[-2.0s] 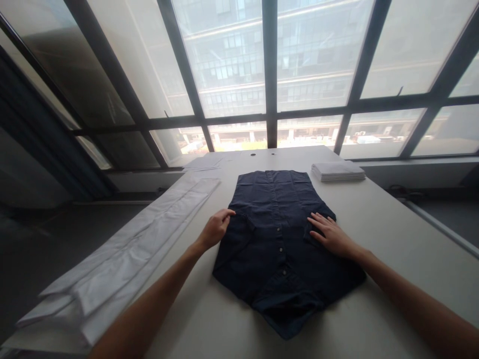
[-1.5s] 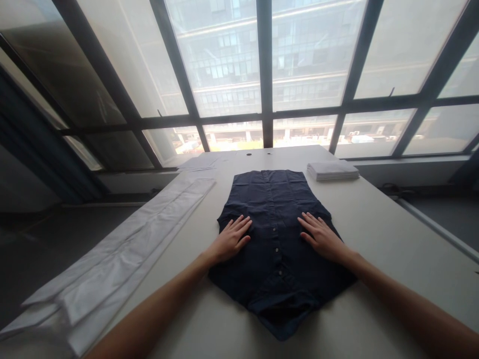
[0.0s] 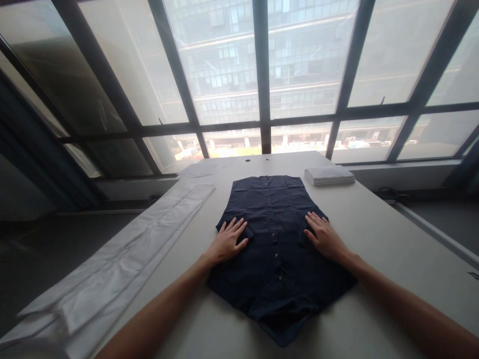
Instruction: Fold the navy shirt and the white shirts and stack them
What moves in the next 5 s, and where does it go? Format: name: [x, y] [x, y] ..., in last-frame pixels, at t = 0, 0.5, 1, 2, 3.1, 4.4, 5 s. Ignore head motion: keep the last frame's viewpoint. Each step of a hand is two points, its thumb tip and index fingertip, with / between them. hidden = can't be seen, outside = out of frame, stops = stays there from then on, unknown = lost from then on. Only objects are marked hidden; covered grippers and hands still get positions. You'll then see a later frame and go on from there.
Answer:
left hand: [248, 240]/[249, 222] [253, 248]/[257, 230] [246, 234]/[249, 225] [240, 234]/[240, 220] [246, 239]/[246, 219] [248, 239]/[246, 224] unknown
right hand: [306, 230]/[304, 217] [303, 236]/[299, 223] [310, 227]/[304, 221] [316, 225]/[314, 216] [312, 226]/[311, 211] [302, 241]/[294, 226] [306, 233]/[304, 220]

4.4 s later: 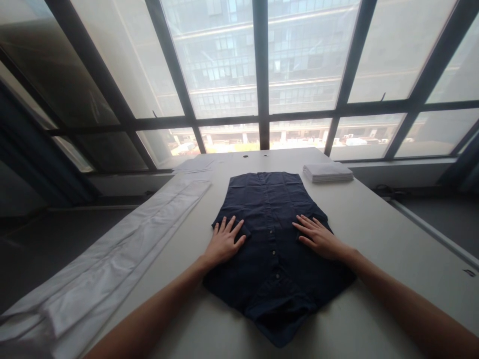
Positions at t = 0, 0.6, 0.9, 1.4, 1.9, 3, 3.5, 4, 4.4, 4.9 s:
right hand: [300, 238]/[292, 224] [303, 231]/[301, 217] [305, 227]/[301, 213] [305, 230]/[301, 221] [306, 229]/[303, 220] [303, 233]/[299, 219] stops

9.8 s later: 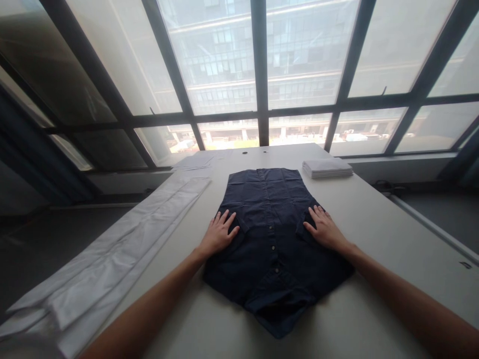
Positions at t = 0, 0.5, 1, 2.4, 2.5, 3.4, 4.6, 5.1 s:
navy button-up shirt: [272, 237] [272, 237] [272, 237] [272, 231] [272, 231] [272, 227] stops
left hand: [238, 227]/[235, 214] [243, 230]/[243, 215] [244, 233]/[246, 219] [270, 277]/[283, 268] [269, 276]/[283, 262] [275, 280]/[280, 249] [279, 274]/[280, 245] [279, 271]/[280, 246]
right hand: [306, 222]/[310, 208] [302, 224]/[305, 209] [304, 224]/[303, 212] [293, 270]/[281, 260] [289, 273]/[278, 256] [281, 274]/[273, 246] [281, 268]/[275, 244] [282, 276]/[274, 249]

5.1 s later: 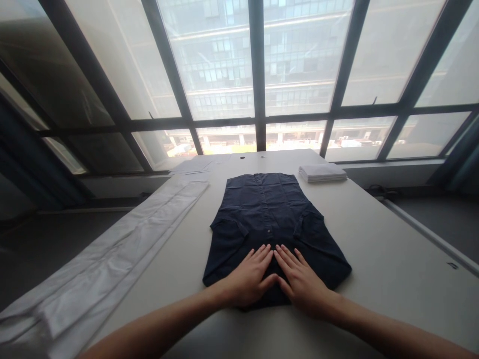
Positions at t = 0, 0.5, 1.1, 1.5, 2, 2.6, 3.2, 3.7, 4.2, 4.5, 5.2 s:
navy button-up shirt: [269, 230] [280, 233] [291, 233] [286, 232] [274, 224] [274, 224] [275, 230] stops
left hand: [276, 274]/[278, 249] [236, 196]/[237, 194] [255, 186]/[257, 182] [253, 188]/[254, 183] [226, 202]/[223, 197] [224, 206]/[225, 198] [221, 219]/[220, 210] [220, 216]/[220, 209] [219, 216]/[220, 209] [216, 213]/[216, 207] [187, 277]/[196, 262]
right hand: [279, 279]/[272, 253] [329, 274]/[308, 256] [328, 265]/[333, 244] [330, 254]/[328, 236] [324, 222]/[316, 208] [323, 223]/[326, 211] [326, 219]/[326, 207] [327, 218]/[326, 207] [328, 217]/[326, 210] [333, 213]/[328, 207] [356, 282]/[352, 273]

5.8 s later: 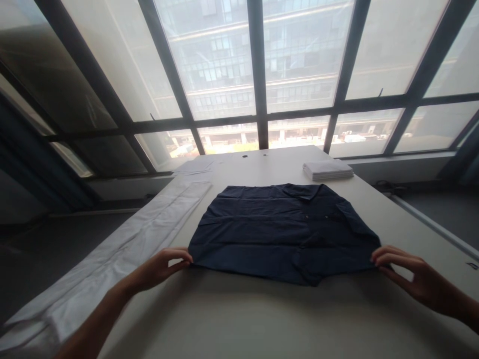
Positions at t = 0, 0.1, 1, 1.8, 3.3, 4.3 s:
navy button-up shirt: [281, 229] [281, 225] [278, 213] stops
left hand: [190, 262]/[192, 266] [191, 250]/[193, 252] [238, 212]/[242, 206] [283, 236]/[285, 218] [285, 240]/[292, 222] [285, 240]/[289, 220]
right hand: [380, 273]/[377, 271] [377, 258]/[374, 256] [319, 213]/[315, 210] [285, 234]/[281, 216] [290, 239]/[285, 220] [290, 239]/[285, 222]

